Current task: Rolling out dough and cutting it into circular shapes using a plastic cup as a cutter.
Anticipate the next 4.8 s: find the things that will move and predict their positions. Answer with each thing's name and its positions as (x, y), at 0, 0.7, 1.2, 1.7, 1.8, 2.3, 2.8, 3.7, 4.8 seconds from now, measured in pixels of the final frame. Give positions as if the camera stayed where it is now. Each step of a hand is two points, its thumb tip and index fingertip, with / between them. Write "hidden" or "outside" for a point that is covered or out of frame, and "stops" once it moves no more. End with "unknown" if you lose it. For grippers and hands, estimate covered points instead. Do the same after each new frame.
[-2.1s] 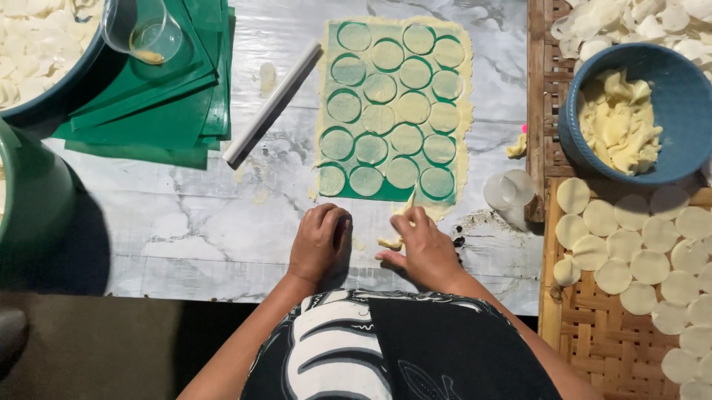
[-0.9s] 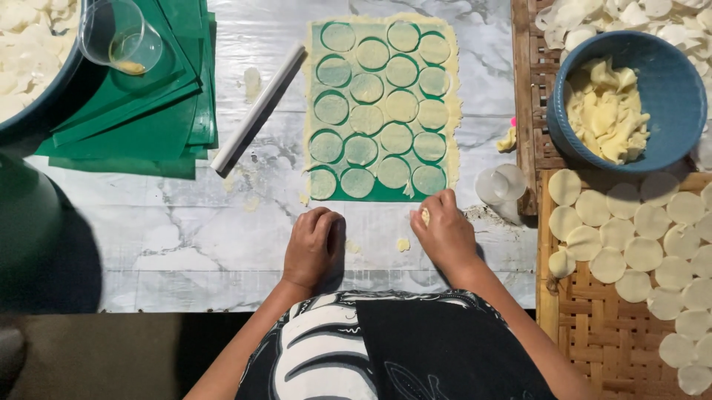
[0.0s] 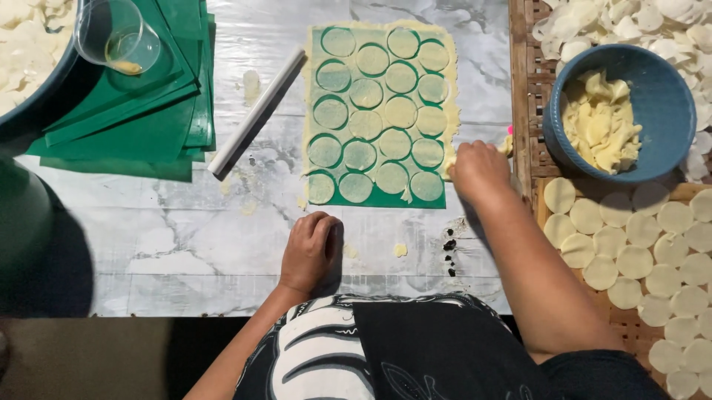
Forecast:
wad of yellow dough trimmings: (449, 164) (455, 126) (452, 103) (463, 102) (457, 108) (462, 91) (461, 54) (448, 7) outside
left hand: (334, 232)/(335, 222) (333, 232)/(335, 220) (335, 232)/(337, 218) (336, 234)/(339, 217) (337, 233)/(339, 217) (338, 230)/(340, 215) (339, 227)/(339, 212) (345, 225)/(344, 209) (349, 221)/(348, 209)
right hand: (450, 169)/(462, 161) (449, 140)/(461, 127) (450, 110)/(464, 102) (473, 117)/(470, 93) (456, 127)/(458, 100) (461, 97)/(467, 88) (460, 65)/(467, 55) (449, 14)/(462, 7) (373, 3)/outside

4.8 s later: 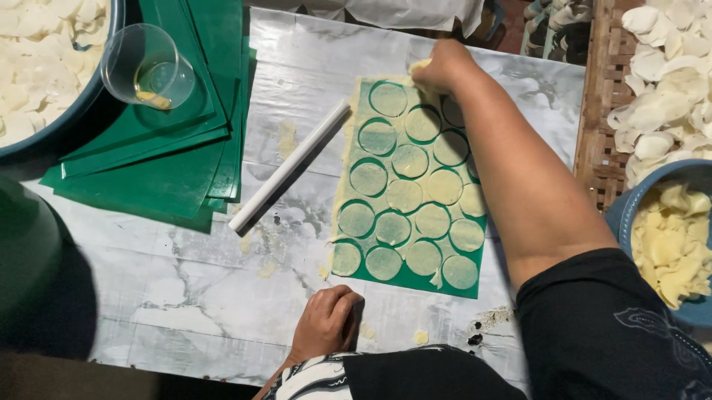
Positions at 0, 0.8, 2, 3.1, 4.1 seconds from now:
white rolling pin: (289, 164) (289, 164) (282, 141) stops
wad of yellow dough trimmings: (419, 69) (424, 47) (399, 62) (348, 91) (354, 136)
left hand: (355, 308)/(357, 296) (344, 308)/(349, 293) (264, 211)/(264, 185) (266, 212)/(267, 186) (269, 203)/(268, 185)
right hand: (413, 78)/(433, 71) (420, 57)/(431, 41) (402, 64)/(403, 59) (349, 96)/(348, 95) (358, 144)/(358, 127)

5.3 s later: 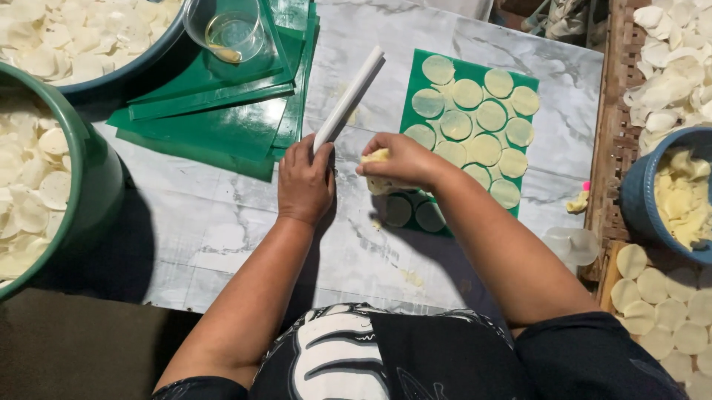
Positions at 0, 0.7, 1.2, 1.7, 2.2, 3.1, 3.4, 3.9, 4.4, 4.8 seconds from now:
wad of yellow dough trimmings: (377, 170) (448, 227) (526, 259) (524, 244) stops
small yellow dough scraps: hidden hidden hidden hidden hidden hidden hidden (500, 160) (502, 139) (515, 109)
right hand: (360, 175)/(364, 160) (426, 221)/(429, 207) (498, 272)/(509, 249) (483, 204)/(490, 210) (485, 237)/(488, 238) (518, 228)/(518, 226) (496, 172)/(505, 175) (500, 163)/(508, 163) (513, 139)/(513, 144) (522, 114)/(519, 109)

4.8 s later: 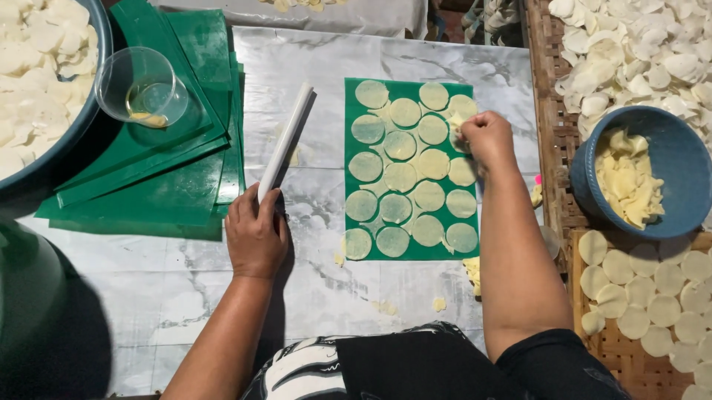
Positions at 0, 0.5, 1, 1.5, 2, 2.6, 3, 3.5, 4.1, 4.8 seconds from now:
small yellow dough scraps: (456, 126) (449, 117) (438, 105) (446, 100) (421, 134) (422, 153) (429, 175) (495, 203) hidden hidden
right hand: (463, 129)/(460, 125) (453, 122)/(456, 117) (433, 110)/(438, 110) (444, 105)/(446, 102) (418, 138)/(422, 134) (418, 159)/(421, 155) (433, 177)/(435, 172) (501, 205)/(495, 198) (488, 265)/(490, 262) (390, 112)/(395, 108)

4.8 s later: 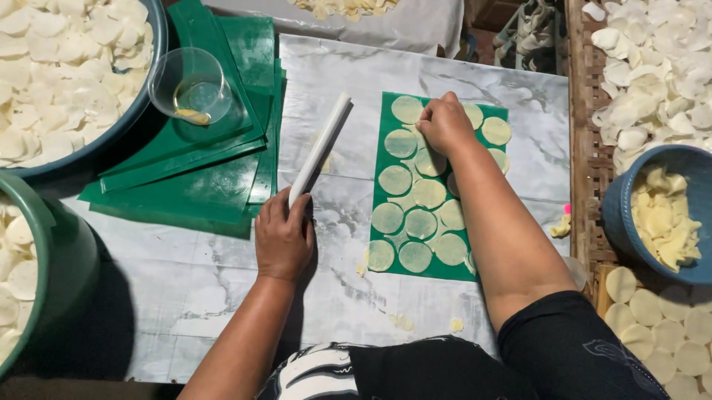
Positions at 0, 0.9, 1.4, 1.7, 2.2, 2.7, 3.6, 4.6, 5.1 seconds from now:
small yellow dough scraps: (418, 127) (426, 146) (416, 177) (414, 194) (405, 204) (399, 234) (423, 193) hidden hidden
right hand: (420, 126)/(425, 122) (423, 143)/(422, 141) (418, 178)/(421, 174) (423, 186)/(418, 185) (404, 206)/(410, 203) (401, 237)/(406, 235) (427, 183)/(429, 178) (471, 245)/(468, 238) (432, 229)/(439, 229)

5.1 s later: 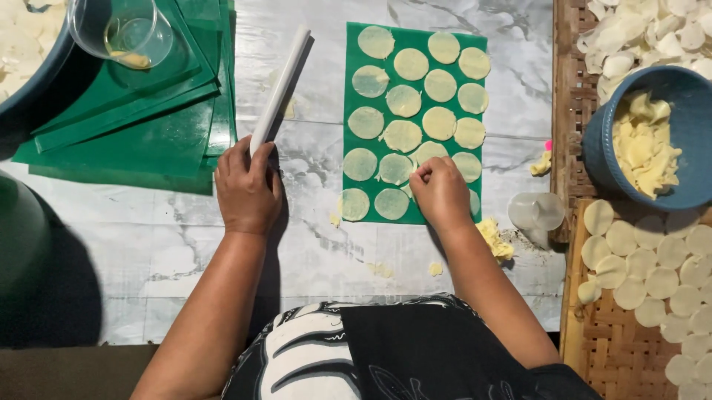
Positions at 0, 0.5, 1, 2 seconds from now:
white rolling pin: (278, 93) (279, 92) (283, 97) (282, 116)
green plastic sheet with dough circles: (415, 124) (415, 124) (415, 124) (426, 135)
wad of yellow dough trimmings: (495, 241) (495, 241) (477, 234) (497, 252)
small yellow dough scraps: (411, 183) (465, 178) hidden hidden
left hand: (270, 169)/(271, 145) (270, 167)/(272, 145) (270, 163)/(272, 144) (355, 224)/(366, 221)
right hand: (413, 179)/(420, 179) (475, 179)/(479, 172) (463, 251)/(474, 228) (433, 210)/(421, 223)

